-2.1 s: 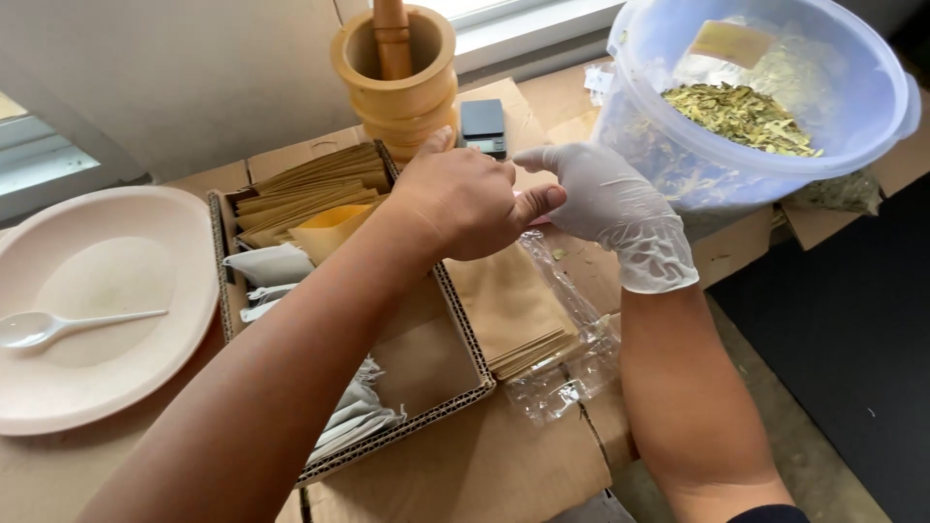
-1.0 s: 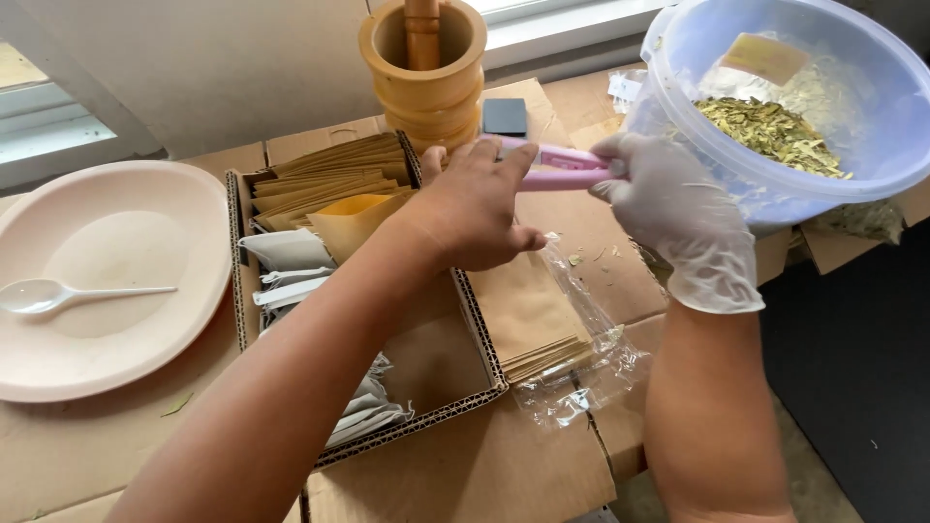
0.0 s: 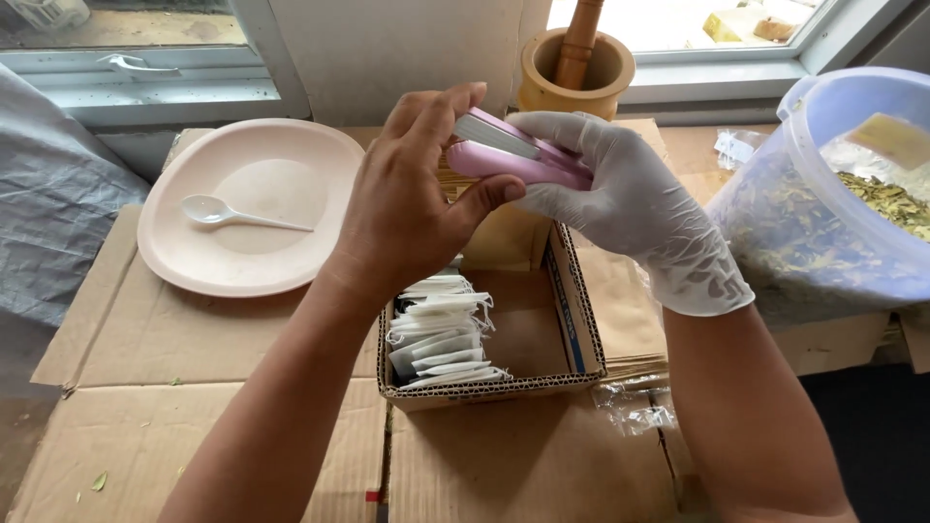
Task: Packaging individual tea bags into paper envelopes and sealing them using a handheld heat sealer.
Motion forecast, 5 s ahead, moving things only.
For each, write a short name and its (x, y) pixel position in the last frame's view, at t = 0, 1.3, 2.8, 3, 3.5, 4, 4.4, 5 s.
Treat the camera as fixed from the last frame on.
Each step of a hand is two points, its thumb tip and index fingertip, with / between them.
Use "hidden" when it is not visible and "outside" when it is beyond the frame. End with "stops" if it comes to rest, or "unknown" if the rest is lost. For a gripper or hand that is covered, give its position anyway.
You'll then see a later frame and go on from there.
pink handheld heat sealer: (517, 157) (526, 181) (520, 183) (519, 182) (523, 181) (516, 185) stops
left hand: (522, 183)/(477, 89) (480, 208)/(466, 198) (474, 207)/(471, 202) (475, 208)/(468, 206) (482, 213)/(462, 205) (482, 207)/(472, 201) (485, 208)/(477, 209) (488, 212)/(473, 197)
right hand: (513, 193)/(501, 127) (521, 194)/(510, 162) (516, 195)/(503, 173) (520, 192)/(506, 170) (524, 191)/(514, 170) (514, 196)/(504, 171) (511, 201)/(500, 170) (510, 199)/(497, 172)

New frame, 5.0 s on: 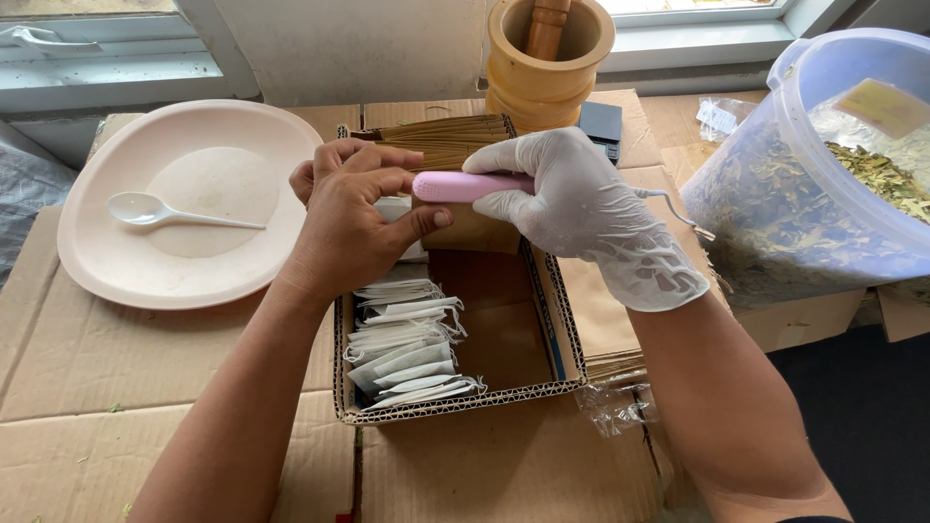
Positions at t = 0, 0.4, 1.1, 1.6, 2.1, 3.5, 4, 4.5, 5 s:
left hand: (453, 210)/(436, 193) (446, 205)/(434, 189) (452, 209)/(434, 205) (453, 208)/(438, 179) (462, 223)/(436, 160) (454, 224)/(453, 187) (437, 221)/(423, 144) (433, 220)/(421, 149) (432, 214)/(428, 164)
right hand: (476, 196)/(460, 166) (467, 203)/(448, 175) (480, 185)/(463, 189) stops

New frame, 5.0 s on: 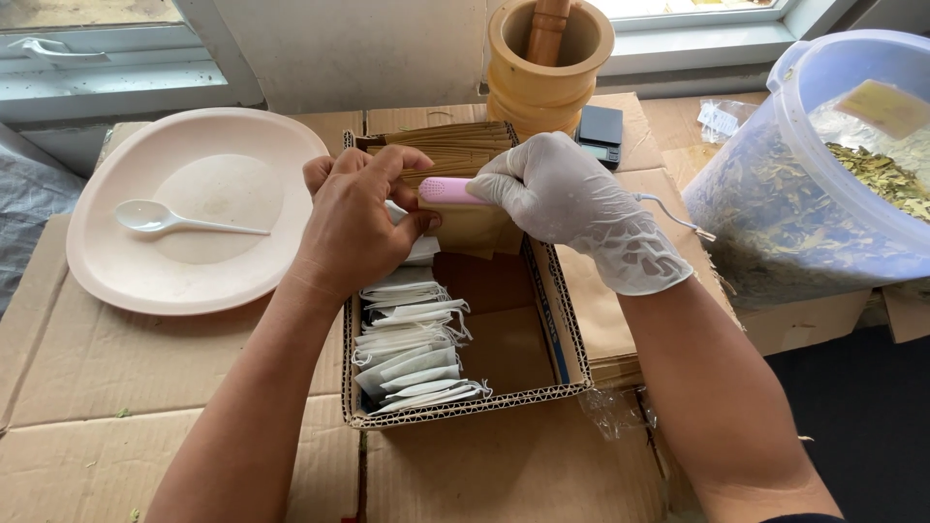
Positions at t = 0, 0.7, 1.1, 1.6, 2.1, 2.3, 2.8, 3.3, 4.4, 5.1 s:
left hand: (435, 219)/(430, 169) (438, 216)/(429, 188) (459, 208)/(438, 195) (452, 172)/(425, 214) (447, 181)/(418, 224) (448, 182)/(423, 221) (447, 178)/(423, 221) (446, 178)/(430, 217) (447, 201)/(440, 187) (444, 199)/(437, 186)
right hand: (477, 185)/(465, 196) (478, 185)/(465, 198) (477, 187)/(464, 198) (478, 190)/(467, 198) (464, 192)/(488, 222) (459, 194)/(467, 205) (467, 190)/(475, 206) (467, 188)/(493, 220) (489, 206)/(469, 187) (476, 204)/(469, 193)

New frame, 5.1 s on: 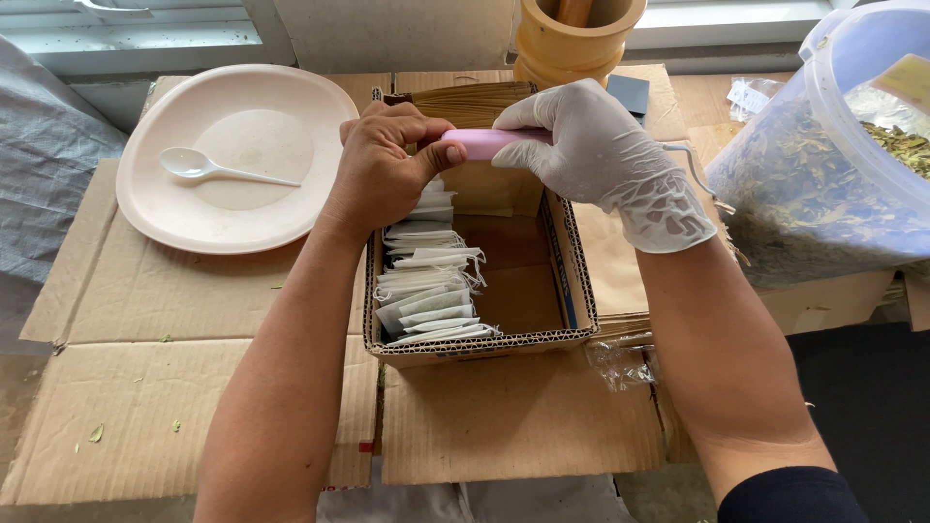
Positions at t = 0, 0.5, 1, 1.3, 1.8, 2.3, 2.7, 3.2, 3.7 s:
pink handheld heat sealer: (491, 144) (500, 135) (492, 139) (495, 141) (503, 144) (533, 104) (566, 100) (637, 124) (649, 141)
left hand: (468, 150)/(462, 139) (473, 167)/(460, 111) (465, 162)/(459, 129) (468, 169)/(462, 135) (471, 172)/(457, 134) (468, 167)/(453, 115) (481, 97)/(466, 62) (627, 135)/(622, 87) (648, 156)/(620, 138)
right hand: (499, 154)/(492, 145) (504, 145)/(503, 142) (498, 140)/(495, 145) (501, 145)/(497, 146) (506, 153)/(498, 140) (529, 127)/(533, 117) (566, 132)/(561, 82) (626, 150)/(625, 118) (625, 165)/(683, 161)

